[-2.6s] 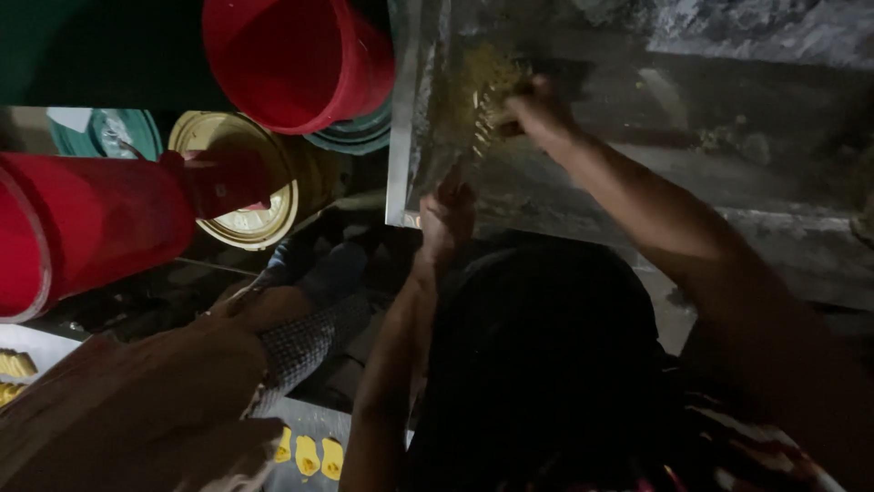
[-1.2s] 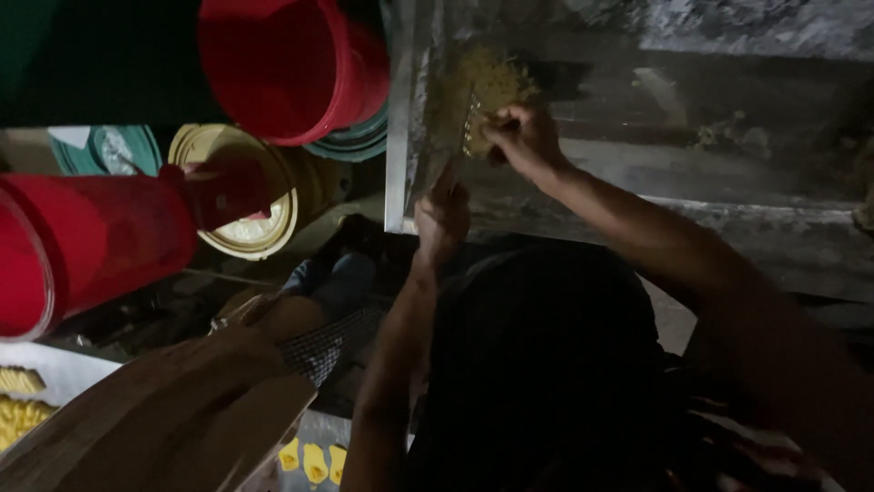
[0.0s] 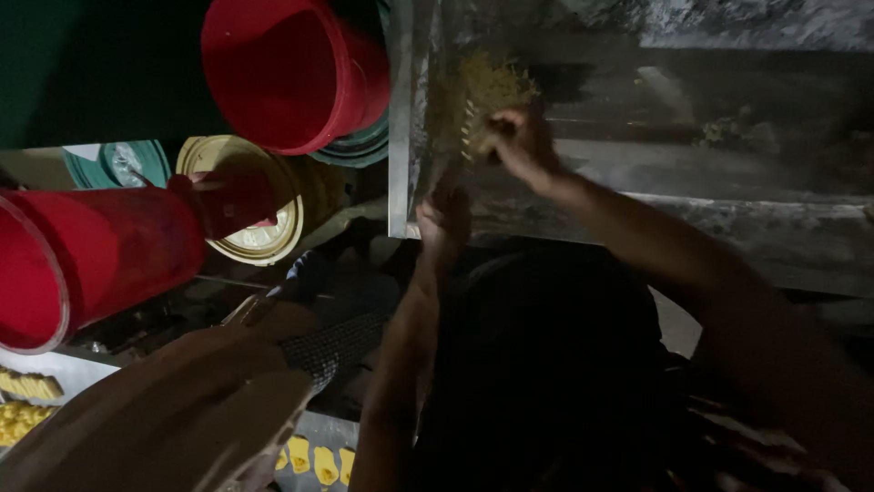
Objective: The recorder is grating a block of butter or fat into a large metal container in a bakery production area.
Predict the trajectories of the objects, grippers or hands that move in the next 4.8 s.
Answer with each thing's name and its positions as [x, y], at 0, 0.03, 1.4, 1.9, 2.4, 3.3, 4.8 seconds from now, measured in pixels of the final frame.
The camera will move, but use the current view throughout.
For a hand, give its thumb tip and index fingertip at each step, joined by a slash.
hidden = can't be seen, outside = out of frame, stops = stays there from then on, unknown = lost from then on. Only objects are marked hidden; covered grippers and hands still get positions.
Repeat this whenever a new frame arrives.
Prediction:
small pale yellow butter piece: [483, 138] [476, 142] [487, 127] [494, 111] [475, 137] [493, 109] [480, 126]
right hand: [486, 116]/[501, 123] [484, 119]/[496, 123] [490, 114]/[491, 123] [488, 112]/[488, 106] [485, 116]/[487, 117] [499, 93]/[501, 91] [478, 137]/[477, 115]

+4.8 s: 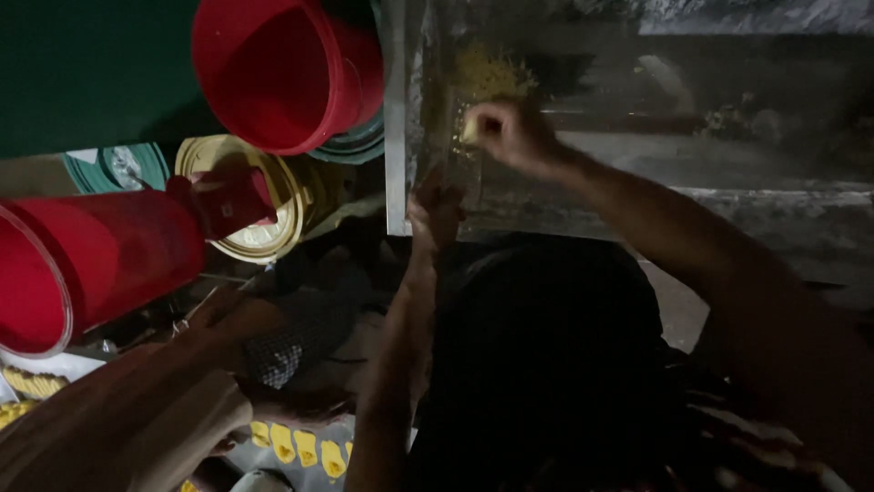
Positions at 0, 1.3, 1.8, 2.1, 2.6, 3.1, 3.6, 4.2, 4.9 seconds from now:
small pale yellow butter piece: [471, 130] [478, 112] [468, 141] [467, 142] [491, 105] [475, 131] [474, 135] [479, 118] [468, 133]
right hand: [470, 140]/[469, 118] [476, 126]/[470, 112] [479, 131]/[473, 120] [476, 132]/[474, 121] [486, 114]/[481, 103] [481, 133]/[473, 121] [479, 126]/[477, 115] [479, 120]/[477, 110] [474, 130]/[474, 124]

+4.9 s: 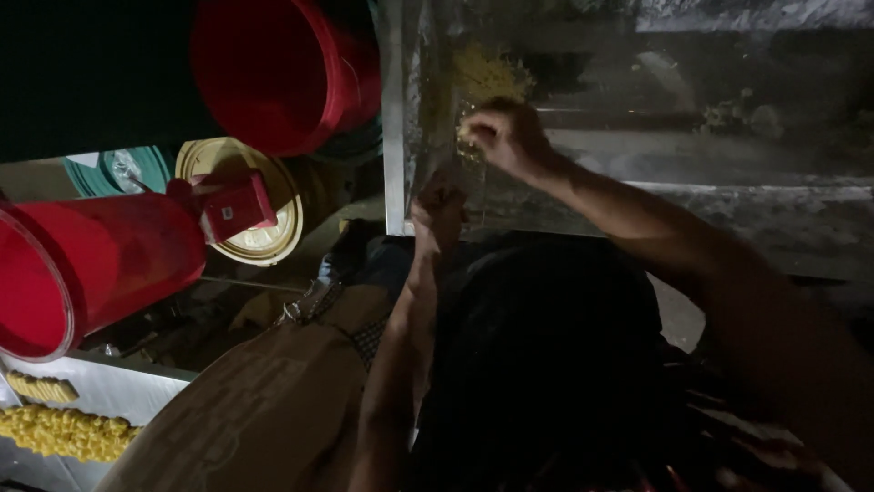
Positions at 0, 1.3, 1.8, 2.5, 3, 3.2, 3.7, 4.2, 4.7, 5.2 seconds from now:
small pale yellow butter piece: [466, 131] [480, 122] [485, 115] [472, 135] [498, 100] [493, 94] [477, 131] [491, 98] [476, 119] [478, 109]
right hand: [472, 128]/[472, 121] [481, 126]/[481, 120] [486, 112]/[483, 101] [481, 124]/[476, 117] [498, 98]/[491, 82] [488, 102]/[481, 74] [483, 123]/[478, 110] [483, 109]/[478, 103] [478, 124]/[476, 123] [483, 105]/[480, 96]

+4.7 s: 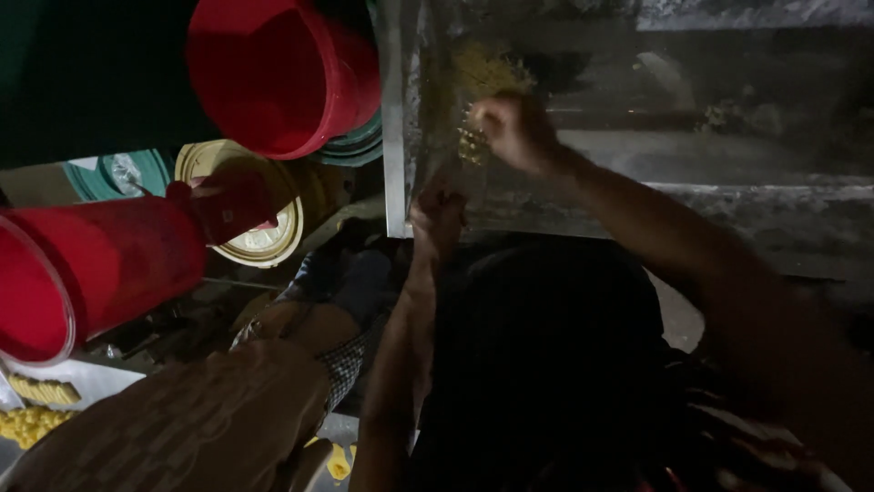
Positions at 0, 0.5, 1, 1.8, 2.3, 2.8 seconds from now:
small pale yellow butter piece: [475, 116] [478, 106] [474, 124] [485, 100] [482, 102] [472, 126]
right hand: [478, 122]/[475, 120] [483, 102]/[479, 93] [476, 120]/[475, 110] [480, 102]/[482, 102] [481, 106]/[478, 95] [478, 118]/[477, 110]

